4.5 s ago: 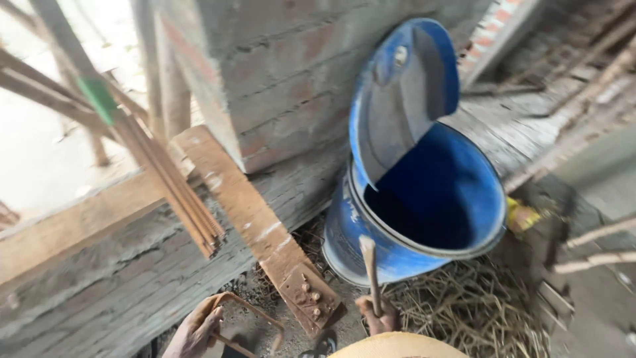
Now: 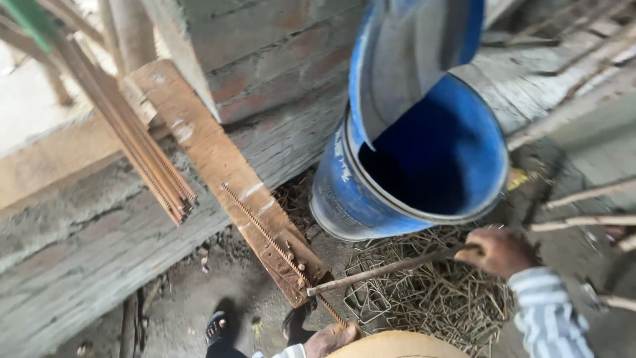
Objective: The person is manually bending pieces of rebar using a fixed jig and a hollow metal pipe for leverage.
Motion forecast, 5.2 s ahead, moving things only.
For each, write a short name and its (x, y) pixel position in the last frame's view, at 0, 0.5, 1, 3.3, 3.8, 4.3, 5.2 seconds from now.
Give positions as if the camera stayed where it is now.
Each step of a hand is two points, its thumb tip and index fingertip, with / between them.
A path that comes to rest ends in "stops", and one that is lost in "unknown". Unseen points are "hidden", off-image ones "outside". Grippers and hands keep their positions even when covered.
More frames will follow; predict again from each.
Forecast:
hollow metal lever pipe: (397, 266) (377, 338) outside (343, 253) (372, 275) (393, 279) (393, 266)
rusty rebar piece: hidden (310, 262) (299, 272) (293, 242) hidden hidden (283, 256)
right hand: (457, 257)/(471, 253) outside outside (349, 299)/(353, 302) (378, 323)/(386, 332) (415, 287)/(434, 278) (457, 261)/(472, 252)

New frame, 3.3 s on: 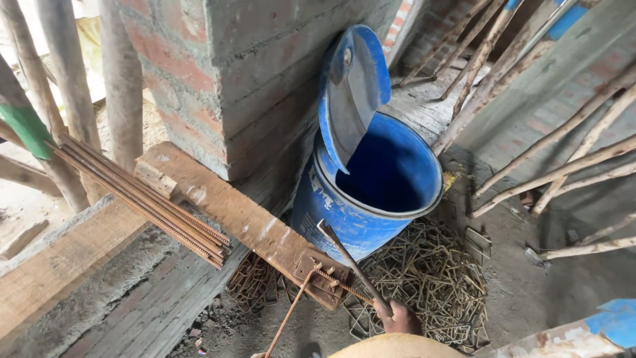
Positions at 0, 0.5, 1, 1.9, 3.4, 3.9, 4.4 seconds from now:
hollow metal lever pipe: (356, 267) (387, 276) (405, 269) (398, 266) hidden hidden (423, 264)
rusty rebar piece: (312, 272) hidden hidden (306, 290) (316, 303) (317, 238) (346, 289)
right hand: (376, 305)/(379, 307) (407, 313)/(417, 321) (424, 267)/(434, 255) (443, 241)/(449, 231) unknown

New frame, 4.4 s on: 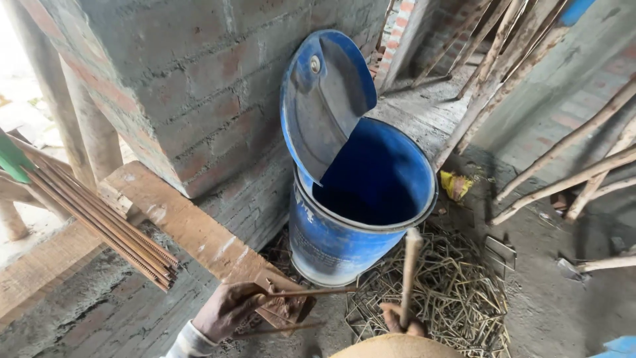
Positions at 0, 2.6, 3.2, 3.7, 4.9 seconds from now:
hollow metal lever pipe: (408, 278) hidden (347, 289) (344, 275) (375, 351)
rusty rebar piece: (288, 306) (260, 304) (258, 300) (260, 309) (253, 280)
left hand: (264, 299)/(267, 299) (229, 285)/(243, 293) (219, 276)/(233, 286) (219, 286)/(231, 295) (219, 259)/(228, 269)

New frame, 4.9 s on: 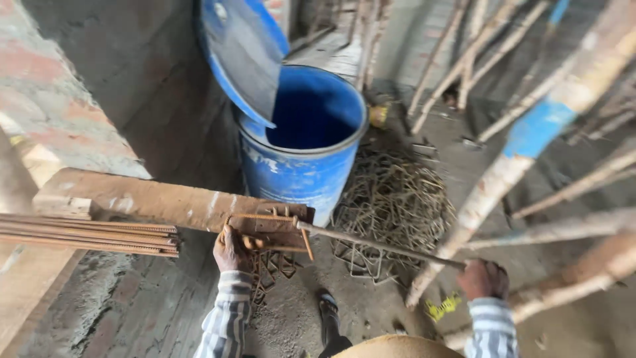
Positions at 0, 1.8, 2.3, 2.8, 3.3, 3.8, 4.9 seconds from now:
hollow metal lever pipe: (388, 247) (290, 201) (290, 196) (353, 195) (336, 179) (360, 182) (376, 291)
rusty rebar piece: (266, 231) (298, 258) (294, 265) (307, 282) (299, 283) (294, 280) (279, 263)
right hand: (457, 269)/(464, 264) (318, 226)/(312, 223) (315, 229)/(313, 223) (374, 203)/(384, 202) (350, 158)/(348, 143) (384, 140)/(384, 137) outside/(452, 356)

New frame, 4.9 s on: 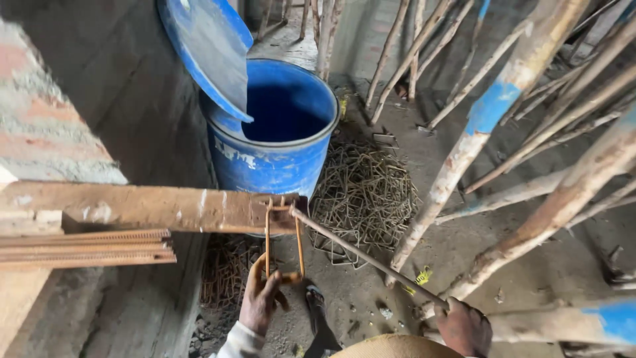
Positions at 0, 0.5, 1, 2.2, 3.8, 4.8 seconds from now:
hollow metal lever pipe: (373, 261) (349, 237) (296, 186) (338, 164) (379, 220) (366, 233)
rusty rebar piece: (284, 244) (278, 243) (271, 243) (273, 234) (262, 230) (266, 255)
right hand: (437, 307)/(449, 302) (378, 245)/(378, 238) (307, 203)/(301, 201) (363, 159)/(374, 156) (446, 212)/(453, 207) (394, 235)/(401, 236)

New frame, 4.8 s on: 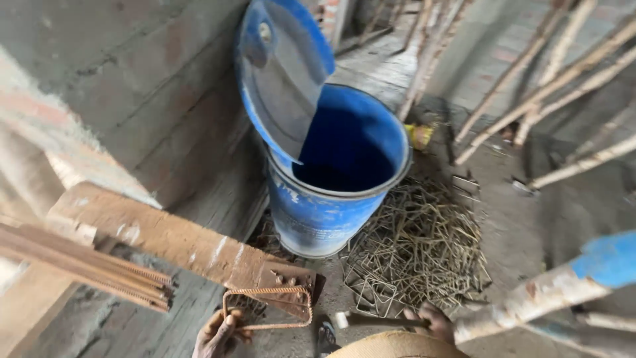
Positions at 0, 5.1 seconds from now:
hollow metal lever pipe: (386, 321) (406, 259)
right hand: (416, 343)/(425, 347) (455, 239)/(466, 223)

